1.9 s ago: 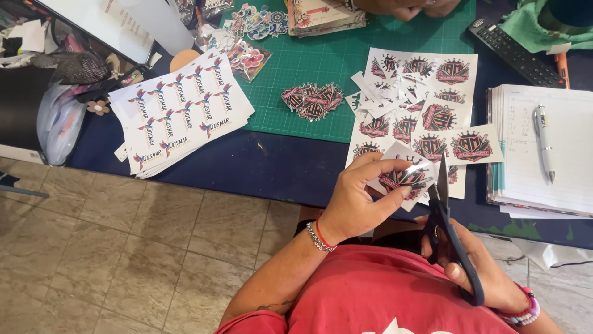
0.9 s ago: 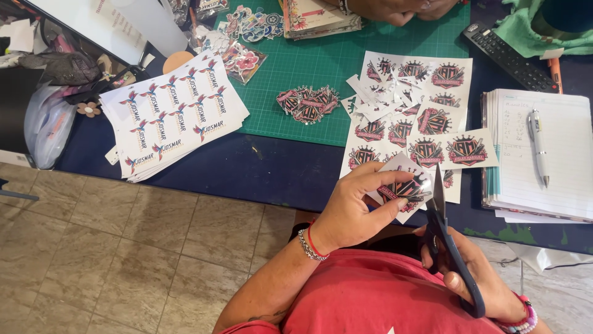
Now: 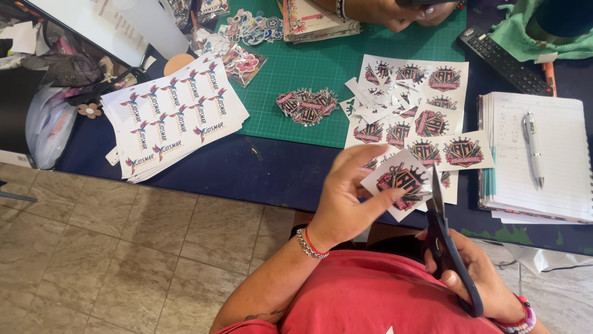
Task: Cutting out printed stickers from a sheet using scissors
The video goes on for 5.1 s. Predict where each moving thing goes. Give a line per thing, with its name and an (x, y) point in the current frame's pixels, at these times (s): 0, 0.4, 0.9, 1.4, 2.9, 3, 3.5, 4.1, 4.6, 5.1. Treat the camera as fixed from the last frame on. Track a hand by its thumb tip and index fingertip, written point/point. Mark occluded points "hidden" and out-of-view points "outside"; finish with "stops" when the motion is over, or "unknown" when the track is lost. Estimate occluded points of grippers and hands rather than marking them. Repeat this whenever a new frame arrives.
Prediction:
black-handled scissors: (441, 230) (443, 227) (441, 230) (435, 237) (441, 232) (444, 232) (448, 233) (457, 230) (459, 227) (463, 226)
square paper with one crown logo sticker: (402, 184) (406, 179) (408, 171) (420, 172) (427, 181) (429, 181) (435, 184) (437, 188) (439, 188) (446, 186)
left hand: (399, 193)/(387, 151) (415, 211)/(408, 187) (401, 197)/(399, 179) (392, 186)/(389, 167) (404, 195)/(396, 186) (410, 199)/(407, 187) (414, 198)/(414, 188) (426, 202)/(427, 189) (436, 206)/(433, 191) (447, 210)/(439, 193)
right hand: (447, 274)/(420, 240) (446, 269)/(423, 236) (448, 277)/(421, 242) (447, 284)/(419, 250) (460, 288)/(411, 241) (467, 289)/(411, 238) (462, 285)/(417, 235) (469, 282)/(416, 235) (455, 272)/(426, 211) (450, 268)/(431, 224)

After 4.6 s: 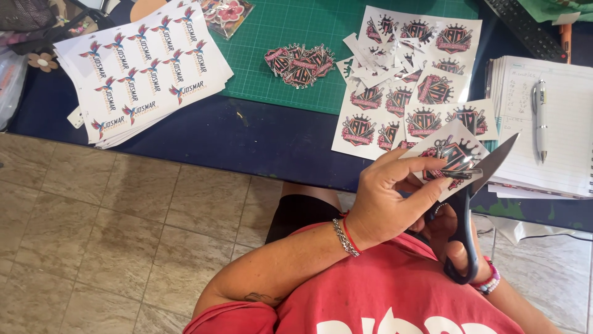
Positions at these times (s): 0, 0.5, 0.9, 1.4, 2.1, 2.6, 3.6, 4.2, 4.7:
black-handled scissors: (461, 202) (465, 201) (464, 201) (461, 198) (457, 203) (452, 207) (461, 215) (468, 215) (480, 211)
square paper with one crown logo sticker: (448, 161) (455, 159) (457, 159) (448, 155) (445, 153) (441, 154) (437, 181) (443, 183) (464, 192)
left hand: (443, 181)/(442, 163) (454, 185)/(447, 166) (455, 186)/(448, 168) (440, 178)/(440, 158) (423, 165)/(426, 148) (419, 163)/(428, 147) (435, 172)/(444, 140) (441, 177)/(445, 146) (457, 187)/(452, 155)
right hand: (455, 250)/(426, 184) (448, 244)/(430, 198) (446, 243)/(429, 206) (449, 247)/(442, 220) (447, 253)/(442, 226) (445, 255)/(436, 226) (466, 269)/(411, 201) (467, 262)/(425, 202) (466, 256)/(431, 198)

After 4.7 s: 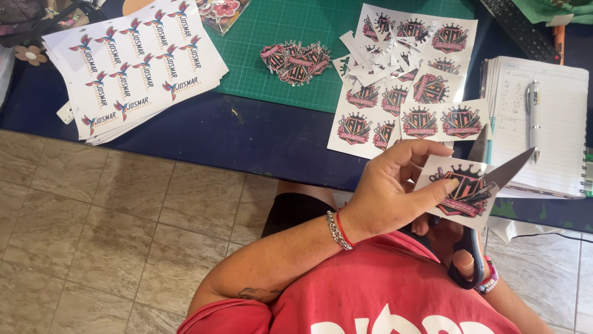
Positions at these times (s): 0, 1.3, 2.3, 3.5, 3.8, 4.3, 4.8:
square paper with one crown logo sticker: (459, 192) (485, 197) (485, 198) (447, 167) (448, 168) (449, 175) (447, 175)
left hand: (452, 187)/(447, 155) (463, 188)/(450, 172) (463, 187)/(448, 173) (433, 166)/(428, 153) (438, 177)/(432, 159) (438, 182)/(434, 163) (437, 185)/(432, 168)
right hand: (459, 256)/(426, 198) (460, 249)/(447, 214) (453, 249)/(439, 217) (447, 252)/(442, 221) (452, 259)/(438, 217) (451, 259)/(432, 217) (449, 256)/(436, 223)

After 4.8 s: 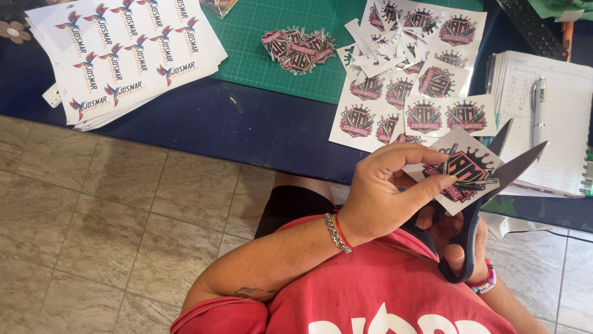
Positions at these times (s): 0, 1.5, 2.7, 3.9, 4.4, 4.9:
black-handled scissors: (473, 204) (462, 203) (460, 203) (445, 212) (450, 209) (455, 204)
square paper with one crown logo sticker: (458, 171) (457, 146) (461, 144) stops
left hand: (447, 180)/(442, 163) (451, 171)/(444, 131) (447, 166)/(448, 114) (443, 151)/(475, 111) (443, 157)/(467, 116) (443, 160)/(461, 115)
right hand: (454, 252)/(440, 219) (451, 251)/(439, 223) (453, 258)/(422, 207) (451, 264)/(412, 217) (454, 262)/(414, 212) (453, 258)/(419, 209)

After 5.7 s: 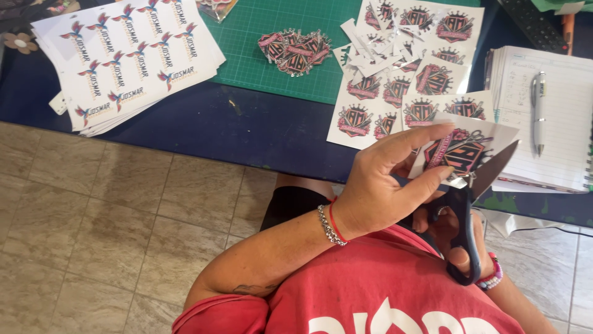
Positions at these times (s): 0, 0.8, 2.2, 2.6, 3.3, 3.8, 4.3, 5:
black-handled scissors: (464, 204) (469, 208) (489, 202) (497, 202) (494, 199) (490, 197) (488, 194) (473, 200)
square paper with one crown logo sticker: (461, 151) (456, 169) (491, 192) (510, 194) (517, 191) (500, 189) (483, 176) (461, 159)
left hand: (445, 170)/(449, 131) (446, 173)/(445, 137) (459, 181)/(457, 159) (475, 189)/(466, 173) (480, 191)/(466, 179) (464, 179)/(450, 172) (471, 194)/(452, 161) (441, 164)/(426, 117)
right hand: (460, 256)/(422, 198) (460, 262)/(437, 191) (465, 255)/(458, 223) (451, 253)/(435, 215) (485, 256)/(461, 222) (464, 246)/(455, 222) (462, 243)/(445, 212) (453, 245)/(445, 213)

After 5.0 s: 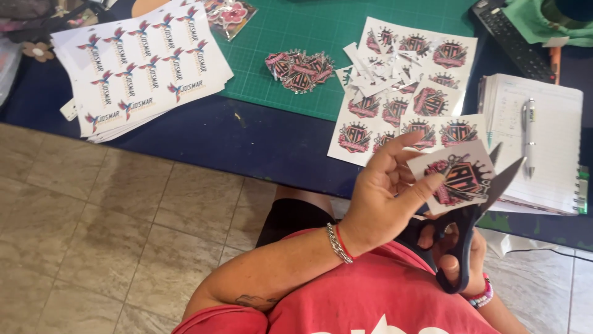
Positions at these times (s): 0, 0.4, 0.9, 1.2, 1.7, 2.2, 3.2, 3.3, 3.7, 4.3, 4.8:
black-handled scissors: (467, 218) (467, 216) (462, 217) (458, 217) (454, 217) (456, 218) (448, 222) (445, 221) (442, 221) (445, 220) (448, 221)
square paper with one crown logo sticker: (455, 178) (453, 175) (454, 166) (454, 163) (455, 159) (461, 161) (470, 161) (468, 161) (466, 165) (460, 160) (459, 163)
left hand: (437, 182)/(423, 138) (447, 205)/(450, 176) (436, 185)/(439, 162) (430, 179)/(433, 161) (435, 179)/(435, 150) (434, 178)/(447, 151) (446, 158)/(468, 129) (445, 157)/(472, 130) (446, 157)/(471, 133) (440, 163)/(450, 133) (440, 169)/(451, 141)
right hand: (448, 261)/(441, 230) (446, 259)/(438, 233) (444, 260)/(435, 227) (442, 262)/(438, 238) (442, 266)/(423, 225) (452, 268)/(419, 219) (449, 273)/(416, 227) (447, 273)/(415, 230) (444, 272)/(414, 230) (443, 271)/(413, 227) (452, 273)/(412, 219)

